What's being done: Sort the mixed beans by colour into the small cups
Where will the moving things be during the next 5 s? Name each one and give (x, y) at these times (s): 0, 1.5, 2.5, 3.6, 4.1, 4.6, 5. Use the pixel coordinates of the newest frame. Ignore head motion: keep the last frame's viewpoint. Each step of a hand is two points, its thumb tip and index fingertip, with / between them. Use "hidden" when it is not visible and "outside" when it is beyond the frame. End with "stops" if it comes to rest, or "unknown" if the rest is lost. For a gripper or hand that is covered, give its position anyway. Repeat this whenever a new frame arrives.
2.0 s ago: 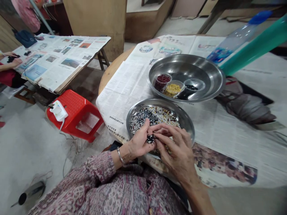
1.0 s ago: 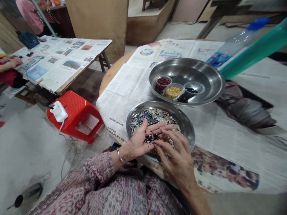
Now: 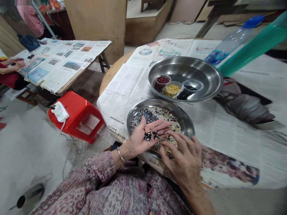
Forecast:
handful of black beans: (149, 136) (151, 138) (149, 131) (152, 130) (151, 128) (151, 129) (150, 126)
left hand: (144, 117)/(166, 120) (144, 119)/(168, 121) (147, 118)/(162, 115) (147, 112)/(171, 115) (146, 112)/(172, 114) (142, 108)/(170, 108) (142, 108)/(169, 107)
right hand: (160, 145)/(161, 143) (166, 141)/(167, 141) (174, 140)/(176, 137) (156, 136)/(153, 133) (151, 135)/(150, 131) (156, 129)/(156, 126) (151, 130)/(152, 127)

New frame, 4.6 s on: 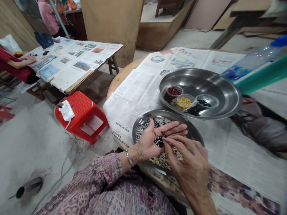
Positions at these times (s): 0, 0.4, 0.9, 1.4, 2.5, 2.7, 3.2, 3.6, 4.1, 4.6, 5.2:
handful of black beans: (159, 142) (158, 138) (159, 138) (158, 138) (158, 136) (158, 137) (159, 137) (159, 138) (160, 138) (160, 139) (161, 142)
left hand: (151, 118)/(181, 123) (150, 118)/(181, 122) (152, 118)/(181, 122) (152, 116)/(177, 119) (152, 116)/(179, 119) (152, 116)/(179, 119) (152, 116)/(180, 118) (152, 115)/(178, 117) (153, 116)/(182, 120) (154, 115)/(181, 118) (156, 119)/(188, 124)
right hand: (164, 144)/(165, 140) (159, 143)/(160, 140) (160, 142)/(160, 140) (161, 147)/(161, 148) (157, 143)/(156, 141) (158, 144)/(157, 145) (161, 142)/(161, 141) (164, 147)/(165, 153) (162, 145)/(161, 146) (166, 148)/(168, 155) (166, 141)/(163, 139)

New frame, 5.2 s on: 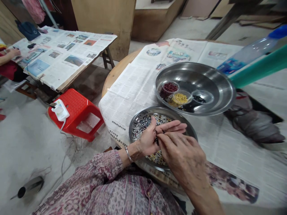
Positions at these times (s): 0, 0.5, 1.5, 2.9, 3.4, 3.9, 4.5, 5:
handful of black beans: (157, 140) (159, 144) (155, 128) hidden hidden hidden hidden hidden
left hand: (152, 117)/(183, 122) (152, 121)/(181, 127) (153, 112)/(170, 112) (231, 68)/(246, 84) (237, 90)/(234, 95) (207, 108)/(204, 111) (156, 126)/(155, 120) (176, 132)/(172, 120)
right hand: (162, 140)/(159, 138) (165, 141)/(166, 143) (171, 153)/(171, 151) (173, 152)/(173, 149) stops

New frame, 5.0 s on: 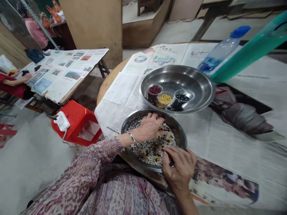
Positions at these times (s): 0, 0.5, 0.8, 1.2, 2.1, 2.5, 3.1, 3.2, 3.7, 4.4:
left hand: (166, 133)/(162, 121) (163, 149)/(164, 149) (160, 145)/(163, 142) (158, 130)/(160, 130) (140, 125)/(142, 126) (149, 132)/(148, 132) (140, 131)/(142, 128) (141, 129)/(142, 131) (145, 140)/(146, 140) (145, 153)/(146, 154)

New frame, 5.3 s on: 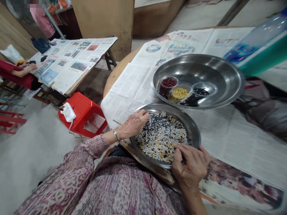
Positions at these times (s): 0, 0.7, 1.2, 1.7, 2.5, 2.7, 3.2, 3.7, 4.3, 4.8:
left hand: (146, 121)/(146, 122) (146, 143)/(147, 145) (149, 138)/(156, 138) (151, 140)/(155, 142) (142, 135)/(144, 138) (149, 141)/(150, 141) (142, 125)/(143, 127) (142, 127)/(144, 129) (143, 123)/(146, 126) (135, 124)/(138, 125)
right hand: (176, 150)/(174, 147) (176, 150)/(173, 147) (177, 150)/(174, 148) (177, 150)/(174, 147) (177, 150)/(174, 148) (177, 150)/(174, 148) (177, 150)/(174, 148) (177, 150)/(173, 147) (177, 150)/(173, 147) (158, 139)/(157, 133)

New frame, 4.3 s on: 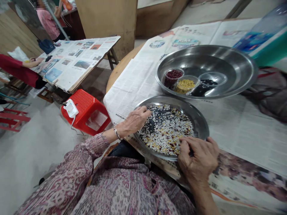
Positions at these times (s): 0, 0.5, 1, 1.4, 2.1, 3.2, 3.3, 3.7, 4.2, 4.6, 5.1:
left hand: (146, 116)/(149, 119) (139, 114)/(141, 116) (140, 133)/(144, 130) (143, 136)/(145, 132) (146, 137)/(149, 133) (146, 138)/(150, 136) (146, 138)/(150, 136) (144, 125)/(147, 123) (142, 117)/(147, 116) (141, 118)/(147, 116) (142, 118)/(144, 113)
right hand: (184, 143)/(179, 140) (163, 131)/(162, 125) (140, 122)/(140, 117) (151, 131)/(150, 132) (155, 120)/(154, 118) (148, 127)/(147, 128) (143, 124)/(140, 124) (153, 131)/(153, 134) (151, 115)/(148, 116) (150, 118)/(148, 114) (146, 118)/(145, 112)

